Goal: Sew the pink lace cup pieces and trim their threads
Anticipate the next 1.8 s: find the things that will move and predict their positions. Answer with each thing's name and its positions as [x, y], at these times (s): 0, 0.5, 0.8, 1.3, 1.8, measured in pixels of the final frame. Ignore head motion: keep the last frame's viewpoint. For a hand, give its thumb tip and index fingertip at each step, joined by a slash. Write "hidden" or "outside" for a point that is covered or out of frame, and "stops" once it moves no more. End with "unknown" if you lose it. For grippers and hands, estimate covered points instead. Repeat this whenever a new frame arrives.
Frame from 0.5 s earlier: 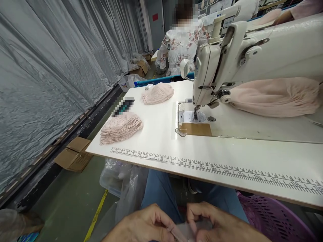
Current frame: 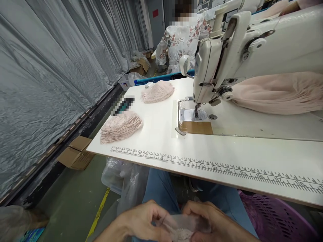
pink lace cup piece with sheer mesh lining: [183, 229] [187, 235] [185, 235] [190, 237] [195, 238]
left hand: outside/[182, 236] outside outside/[178, 240] outside outside
right hand: outside/[186, 228] outside outside outside outside

